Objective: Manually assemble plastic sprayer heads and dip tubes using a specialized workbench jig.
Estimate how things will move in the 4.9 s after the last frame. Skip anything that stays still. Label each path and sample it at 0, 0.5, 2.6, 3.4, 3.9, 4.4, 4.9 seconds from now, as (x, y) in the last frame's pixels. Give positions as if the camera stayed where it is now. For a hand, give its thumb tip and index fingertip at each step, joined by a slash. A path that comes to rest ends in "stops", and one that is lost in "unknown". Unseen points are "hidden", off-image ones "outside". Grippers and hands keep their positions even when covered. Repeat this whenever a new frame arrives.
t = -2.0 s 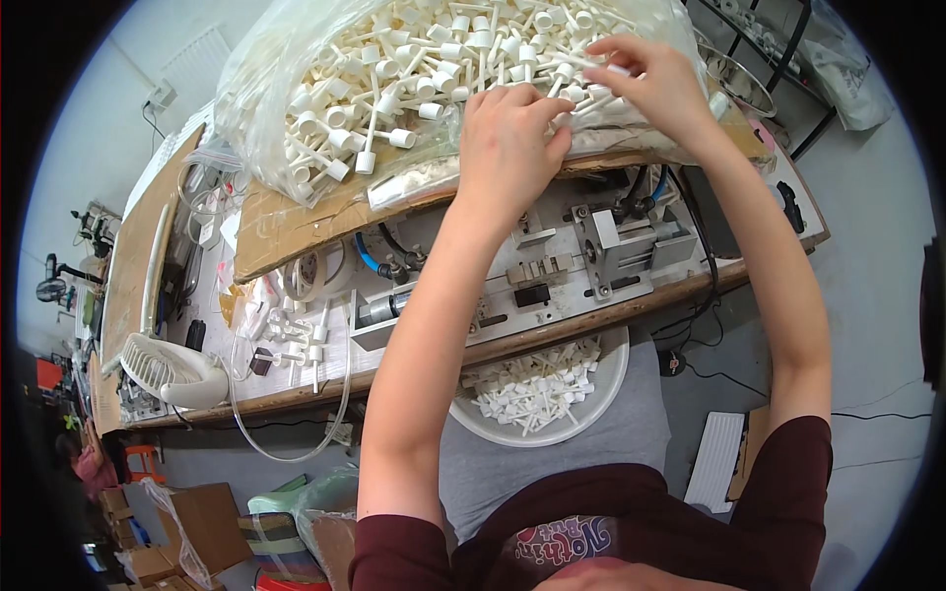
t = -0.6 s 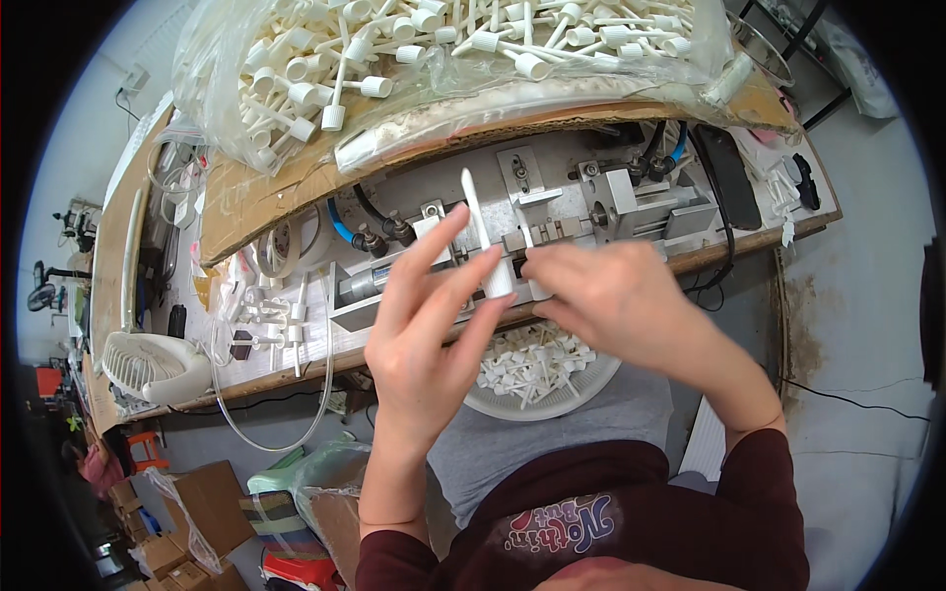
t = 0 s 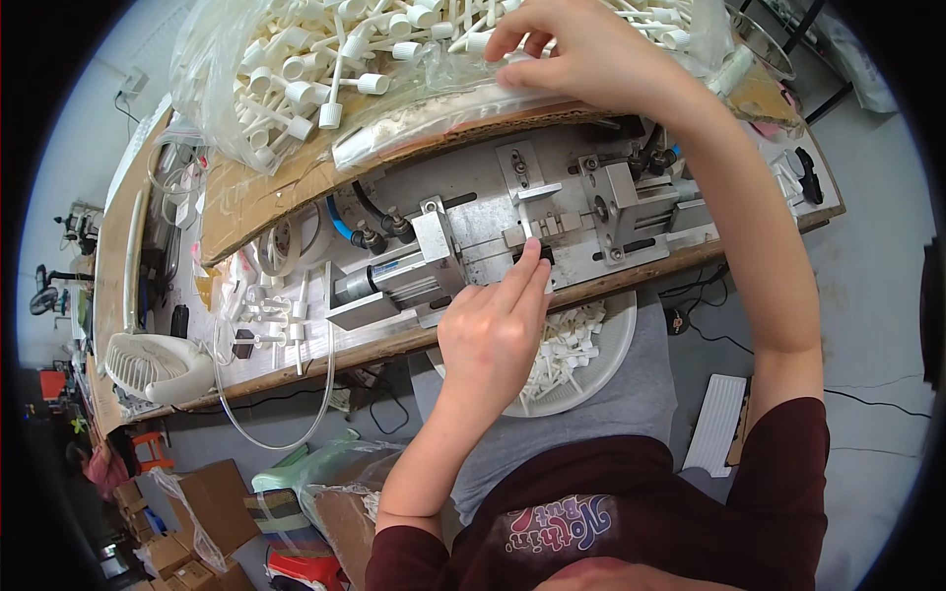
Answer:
white plastic cap with stem: (529, 236) (539, 264) hidden hidden hidden hidden hidden
white plastic cap with stem: (482, 44) (575, 188) hidden hidden hidden hidden hidden
white plastic cap with stem: hidden hidden (562, 209) (527, 227) (528, 223) hidden hidden
white plastic cap with stem: hidden hidden hidden hidden hidden (551, 149) (531, 242)
white plastic cap with stem: hidden hidden hidden (579, 35) outside (633, 101) (718, 181)
left hand: (543, 296)/(545, 267) (514, 217)/(517, 186) (559, 284)/(549, 240) (543, 299)/(542, 271) (545, 297)/(543, 269) (553, 280)/(478, 173) (549, 309)/(545, 279)
right hand: (515, 74)/(511, 59) (569, 246)/(587, 199) (544, 159)/(558, 192) (593, 55)/(572, 25) outside (618, 95)/(568, 84) (654, 192)/(659, 148)

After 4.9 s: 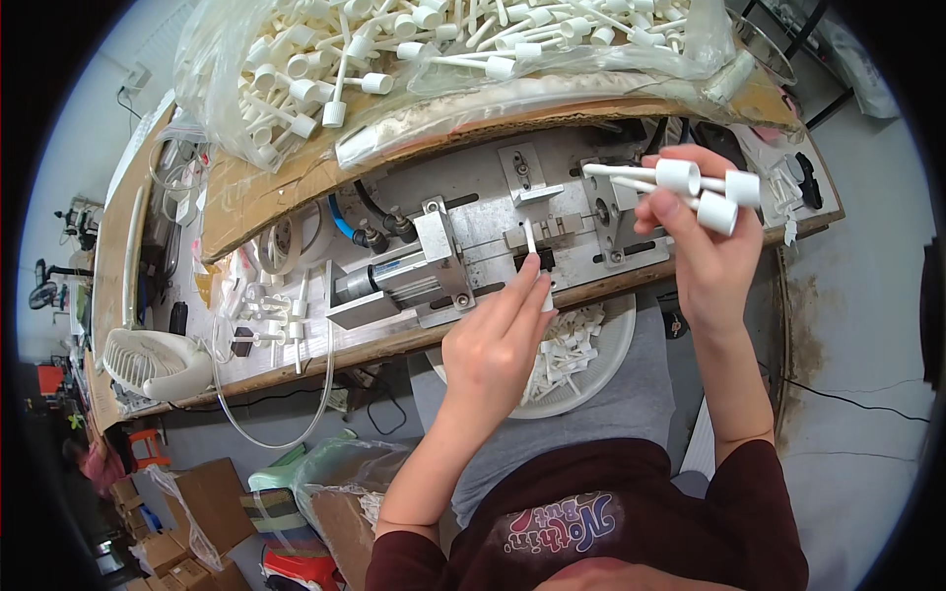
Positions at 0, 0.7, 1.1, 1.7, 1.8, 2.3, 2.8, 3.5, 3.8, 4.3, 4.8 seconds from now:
white plastic cap with stem: (650, 174) (572, 274) (531, 238) (534, 264) hidden hidden hidden hidden hidden hidden hidden
white plastic cap with stem: (692, 202) (604, 336) (634, 308) (570, 292) (537, 273) (528, 230) hidden hidden hidden hidden hidden
white plastic cap with stem: (717, 185) (590, 271) (650, 307) (608, 298) (633, 280) (641, 253) (531, 242) (531, 259) hidden hidden hidden
white plastic cap with stem: hidden hidden hidden hidden hidden hidden hidden (481, 87) (522, 238) (529, 231) (530, 231)
white plastic cap with stem: hidden hidden hidden hidden hidden hidden hidden hidden hidden (527, 50) (595, 11)
left hand: (548, 310)/(544, 281) (577, 331)/(564, 278) (545, 303)/(547, 274) (579, 350)/(573, 301) (555, 327)/(549, 289) (546, 303)/(544, 271) (508, 67)/(488, 42) (499, 108)/(487, 64) (526, 291)/(528, 254) (544, 298)/(543, 270) (546, 301)/(546, 271)
right hand: (654, 195)/(659, 151) (592, 328)/(578, 292) (608, 289)/(608, 256) (598, 298)/(587, 253) (608, 284)/(599, 242) (614, 299)/(637, 238) (569, 311)/(559, 287) (571, 210)/(573, 173) (552, 40)/(539, 21) (548, 45)/(525, 17) outside

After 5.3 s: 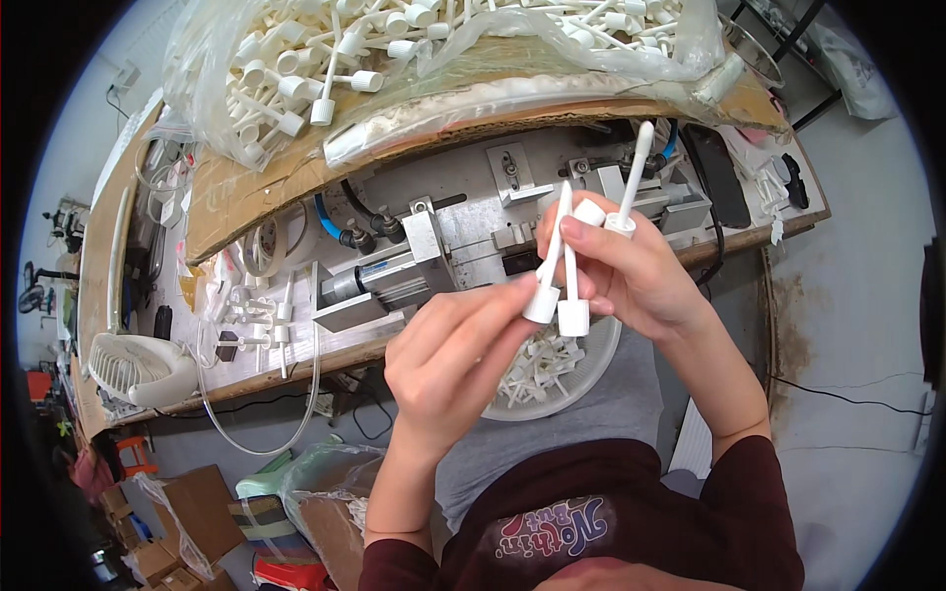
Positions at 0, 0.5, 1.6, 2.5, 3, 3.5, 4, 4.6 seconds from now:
white plastic cap with stem: (551, 263) (519, 248) hidden hidden hidden hidden hidden hidden
white plastic cap with stem: (572, 288) (600, 279) (518, 241) hidden hidden hidden hidden hidden
white plastic cap with stem: (587, 217) (622, 253) (609, 255) (530, 272) (516, 237) hidden hidden hidden
white plastic cap with stem: (633, 185) (686, 228) (697, 251) (656, 313) (662, 296) (563, 292) (516, 241) (516, 234)
left hand: (523, 323)/(524, 278) (528, 314)/(529, 286) (533, 311)/(531, 278) (540, 323)/(539, 288) (536, 309)/(535, 268) (557, 369)/(571, 326) (523, 305)/(524, 279) (526, 299)/(527, 270)
right hand: (563, 217)/(543, 242) (619, 236)/(604, 238) (636, 238)/(603, 218) (595, 289)/(573, 284) (597, 303)/(572, 327) (546, 376)/(549, 368) (606, 36)/(593, 23) (588, 50)/(565, 34)

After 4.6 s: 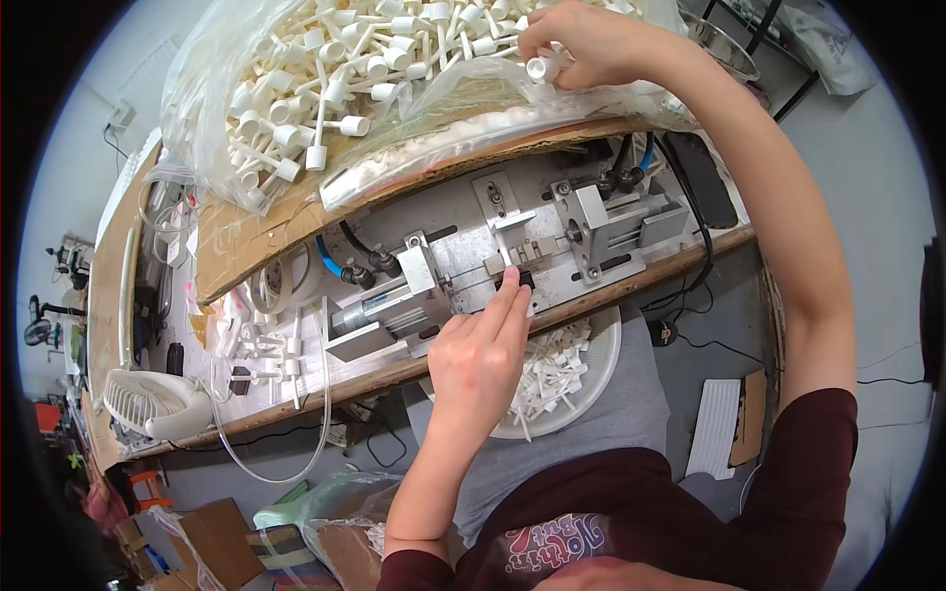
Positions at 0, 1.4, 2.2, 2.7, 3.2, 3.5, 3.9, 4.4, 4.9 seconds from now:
white plastic cap with stem: hidden (550, 336) (505, 258) (518, 298) hidden hidden hidden hidden hidden
white plastic cap with stem: hidden (557, 289) (606, 272) (585, 345) (509, 263) (506, 260) (516, 314) hidden hidden
white plastic cap with stem: hidden (597, 225) (651, 232) (629, 295) (643, 291) (626, 309) (565, 325) (508, 262) (516, 282)
white plastic cap with stem: (544, 66) (617, 235) (664, 252) (653, 307) (658, 299) (647, 317) (586, 341) (598, 302) (562, 292)
left hand: (522, 320)/(520, 292) (543, 354)/(539, 315) (526, 321)/(522, 294) (578, 393)/(583, 339) (528, 322)/(523, 299) (528, 323)/(522, 294) (565, 374)/(558, 329) (520, 325)/(521, 297) (505, 293)/(500, 261)
right hand: (561, 71)/(538, 58) (552, 236)/(526, 229) (617, 229)/(596, 212) (583, 284)/(569, 272) (613, 283)/(638, 264) (605, 299)/(622, 288) (572, 342)/(564, 304) (570, 327)/(589, 270) (564, 339)/(572, 302)

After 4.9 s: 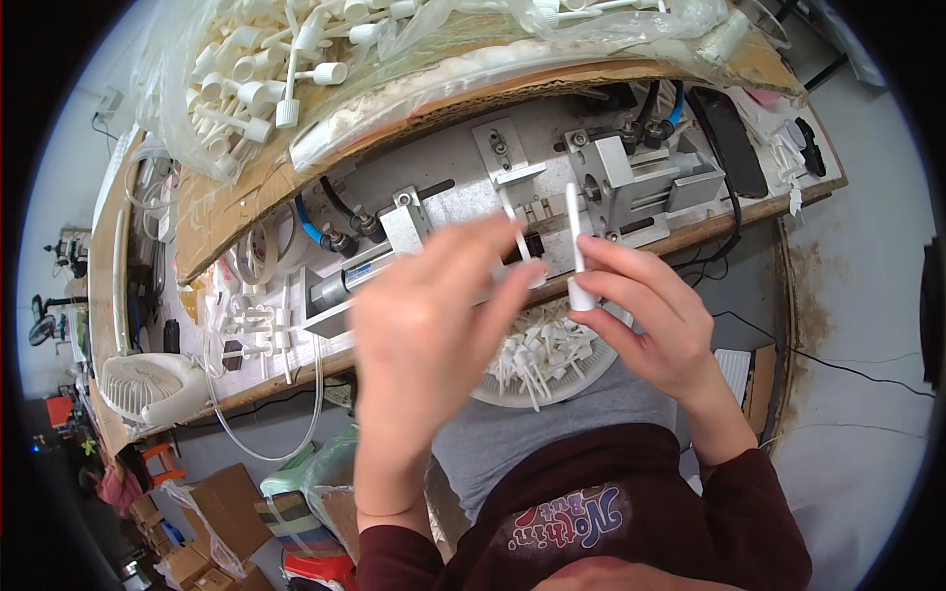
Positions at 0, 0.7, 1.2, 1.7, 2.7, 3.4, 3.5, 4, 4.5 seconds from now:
white plastic cap with stem: (578, 262) (512, 216) (548, 296) hidden hidden hidden hidden hidden hidden
white plastic cap with stem: hidden hidden (520, 25) (418, 147) (491, 291) (520, 227) (513, 222) (515, 214) hidden
white plastic cap with stem: hidden hidden hidden hidden hidden outside outside (604, 210) (534, 268)
white plastic cap with stem: hidden hidden hidden hidden hidden outside outside (632, 168) (607, 252)
white plastic cap with stem: hidden hidden hidden hidden hidden outside outside (638, 131) (625, 241)
left hand: (511, 260)/(505, 223) (537, 30)/(515, 26) (529, 37)/(519, 4) (409, 194)/(395, 136) (518, 347)/(491, 299) (539, 303)/(536, 273) (534, 293)/(532, 261) (539, 287)/(531, 254) (561, 325)/(553, 288)
right hand: (577, 313)/(589, 274) (548, 289)/(539, 271) (594, 94)/(601, 65) (373, 9)/outside (445, 1)/outside outside outside (584, 144)/(585, 175) (599, 217)/(574, 241)

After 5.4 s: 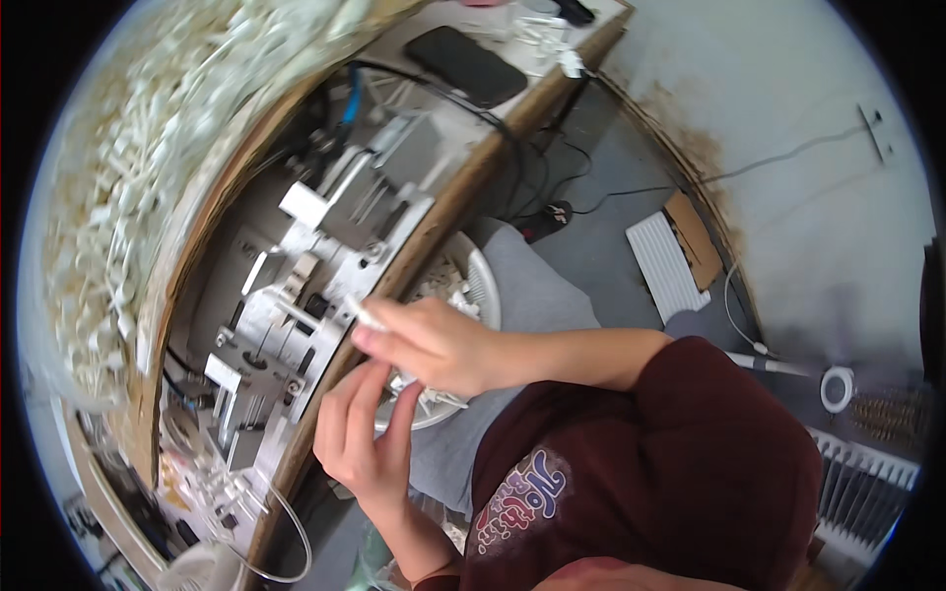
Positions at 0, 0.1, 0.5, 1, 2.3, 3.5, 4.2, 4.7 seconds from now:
white plastic cap with stem: (345, 360) (344, 368) (341, 401) (353, 402) (355, 386) (301, 333) hidden hidden
white plastic cap with stem: (362, 313) (371, 326) (404, 351) (406, 333) (408, 349) (351, 305) (293, 298) (289, 291)
left hand: (405, 382)/(379, 363) (417, 388)/(397, 367) (372, 416)/(346, 403) (378, 419)/(357, 406) (375, 401)/(349, 385) (298, 333)/(266, 310) (144, 185)/(136, 193) (161, 204)/(147, 200)
right hand: (359, 338)/(363, 328) (367, 346)/(381, 353) (397, 366)/(405, 369) (418, 351)/(417, 377) (440, 394)/(411, 353) (392, 341)/(364, 321) (361, 331)/(343, 325) (356, 326)/(333, 320)

